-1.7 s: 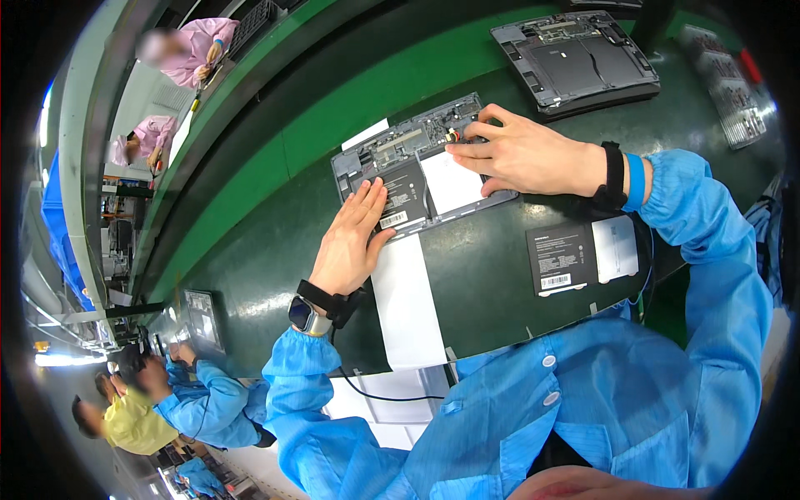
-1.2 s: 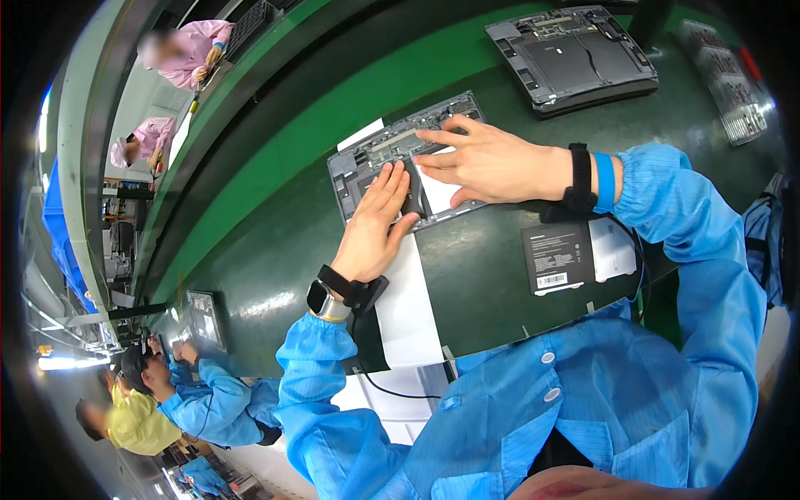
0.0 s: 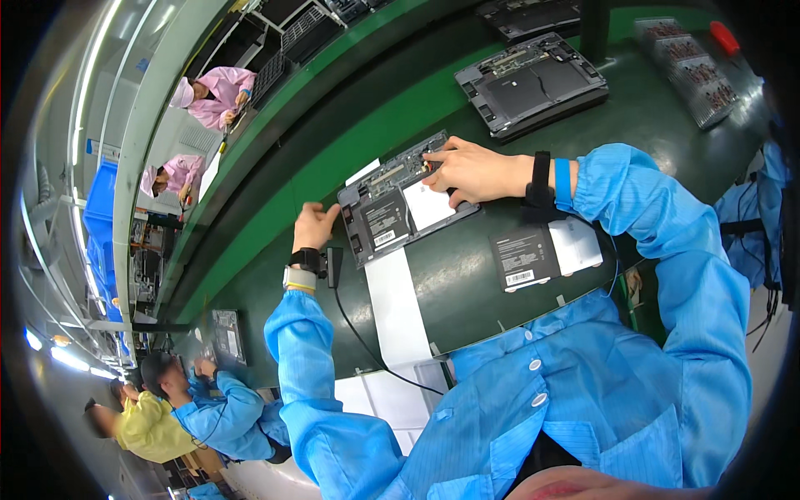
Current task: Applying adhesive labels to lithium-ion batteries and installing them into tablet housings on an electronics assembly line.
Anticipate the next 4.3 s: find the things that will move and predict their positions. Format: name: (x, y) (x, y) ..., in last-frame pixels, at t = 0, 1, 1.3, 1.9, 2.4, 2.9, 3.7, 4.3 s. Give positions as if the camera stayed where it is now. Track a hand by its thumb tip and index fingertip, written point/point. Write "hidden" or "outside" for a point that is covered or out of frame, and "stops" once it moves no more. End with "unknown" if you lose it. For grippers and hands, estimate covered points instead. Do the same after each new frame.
open gray tablet housing: (406, 200) (406, 205) (401, 202) (363, 172) (317, 166) (304, 156) (323, 148) (333, 146)
left hand: (339, 206)/(328, 205) (336, 199)/(336, 207) (329, 189)/(335, 196) (289, 164)/(298, 165) (256, 168)/(262, 182) (261, 173)/(260, 185) (302, 160)/(298, 156) (417, 138)/(421, 134)
right hand: (455, 205)/(447, 189) (556, 147)/(538, 138) (560, 154)/(543, 145) (560, 152)/(543, 143) (560, 160)/(544, 151) (560, 169)/(547, 161) (551, 174)/(539, 165) (582, 268)/(562, 202)

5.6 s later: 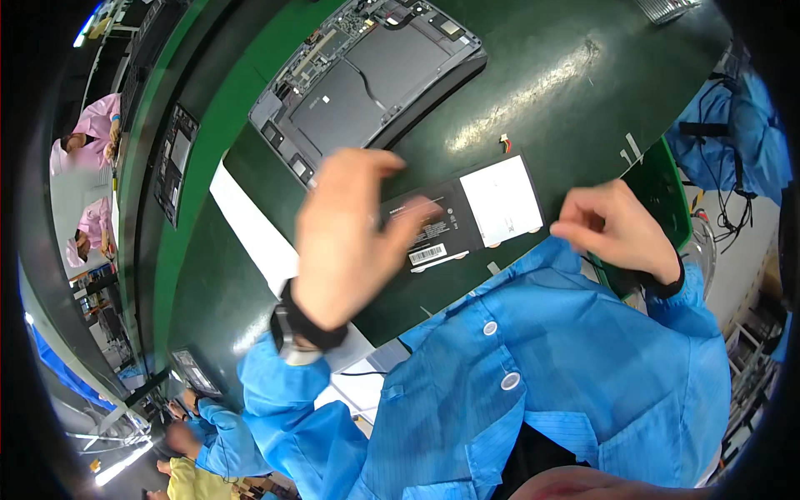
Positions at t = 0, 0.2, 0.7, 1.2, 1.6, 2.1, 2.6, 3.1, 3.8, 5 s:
black and white lithium-ion battery: (465, 212) (483, 221) (513, 228) (459, 173) (466, 191) (428, 148) (395, 136) (271, 168) (428, 129) (405, 13)
tan adhesive backing strip: hidden hidden hidden (508, 207) (483, 195) (472, 211) (462, 225) (560, 240) hidden hidden
left hand: (404, 207)/(371, 153) (474, 251)/(462, 178) (510, 285)/(493, 159) (483, 224)/(411, 102) (476, 200)/(455, 127) (480, 167)/(390, 100) (444, 145)/(353, 91) (185, 198)/(280, 74) (451, 181)/(402, 37) (409, 140)/(412, 120)
right hand: (556, 231)/(572, 226) (560, 257)/(569, 263) (564, 228)/(569, 231) (503, 220)/(502, 215) (495, 215)/(483, 221) (474, 220)/(484, 220) (474, 236)/(483, 231) (592, 243)/(601, 246) (603, 163)/(581, 138) outside

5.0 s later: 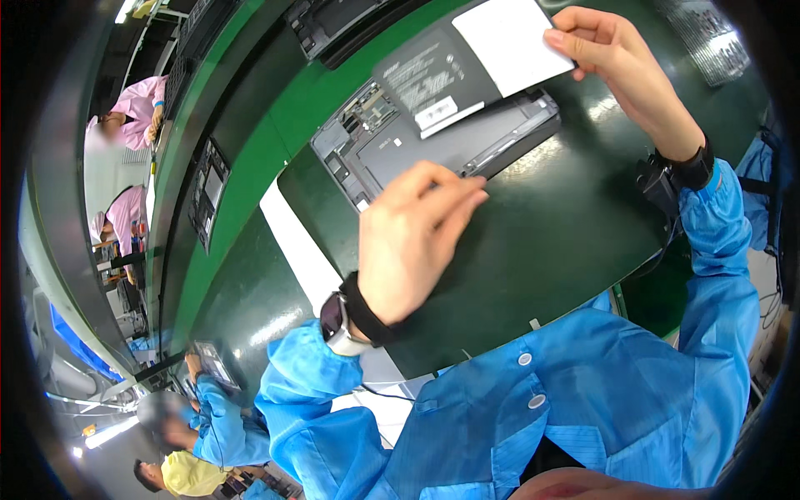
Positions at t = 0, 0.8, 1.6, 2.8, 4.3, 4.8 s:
black and white lithium-ion battery: (475, 60) (449, 136) (438, 145) (447, 147) stops
left hand: (471, 200)/(476, 182) (370, 166)/(354, 152) (356, 171)/(353, 145) (386, 181)/(365, 143) (406, 186)/(375, 141) (406, 209)/(379, 139)
right hand: (554, 35)/(555, 42) (499, 91)/(520, 98) (507, 100)/(525, 87) (507, 90)/(482, 53) (524, 121)/(492, 60) (534, 186)/(486, 120)

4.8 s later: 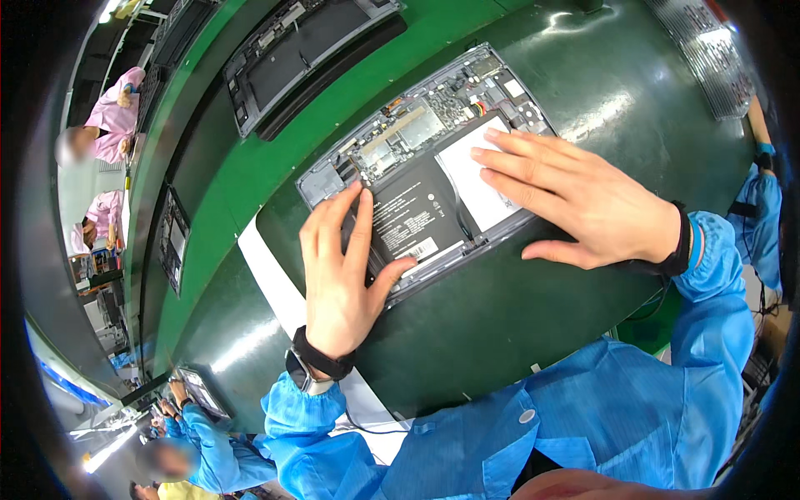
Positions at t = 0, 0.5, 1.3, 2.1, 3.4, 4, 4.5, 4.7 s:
open gray tablet housing: (310, 56) (310, 56) (310, 56) (310, 56) (289, 70) (304, 18) outside outside
left hand: (398, 265)/(369, 193) (458, 295)/(444, 196) (422, 304)/(389, 222) (428, 281)/(387, 217) (222, 138)/(234, 136) (183, 95)/(206, 91) (253, 139)/(244, 150) (238, 139)/(241, 155)
right hand: (539, 246)/(495, 180) (522, 255)/(463, 171) (536, 238)/(485, 158) (512, 236)/(473, 156) (330, 19)/(343, 21) outside outside outside

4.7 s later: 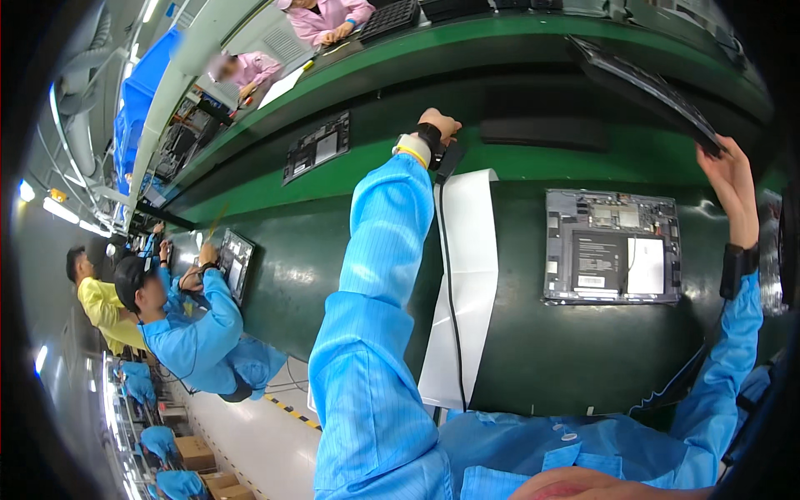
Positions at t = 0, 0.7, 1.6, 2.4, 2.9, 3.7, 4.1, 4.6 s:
open gray tablet housing: (318, 146) (318, 146) (314, 140) (420, 100) (438, 107) (426, 115) stops
open gray tablet housing: (611, 247) (611, 247) (611, 247) (611, 247) (611, 247) (611, 247) (608, 251) (585, 190)
open gray tablet housing: (650, 92) (663, 120) (687, 175) (668, 169) (605, 126) (585, 128) (642, 138) (654, 167)
black and white lithium-ion battery: (618, 265) (618, 265) (618, 265) (618, 265) (618, 265) (618, 265) (616, 267) (595, 201)
black foam pad: (544, 121) (506, 119) (479, 122) stops
left hand: (474, 122)/(462, 133) (459, 122)/(438, 136) (327, 161)/(329, 151) (445, 128)/(453, 117) (476, 164)/(477, 131) (511, 186)/(508, 198) (547, 228)/(539, 241) (518, 131)/(519, 147)
right hand: (721, 138)/(710, 134) (723, 157)/(715, 156) (741, 214)/(735, 211) (734, 210)/(729, 204) (673, 144)/(664, 124) (650, 140)/(645, 120) (714, 199)/(707, 172) (725, 243)/(721, 213)

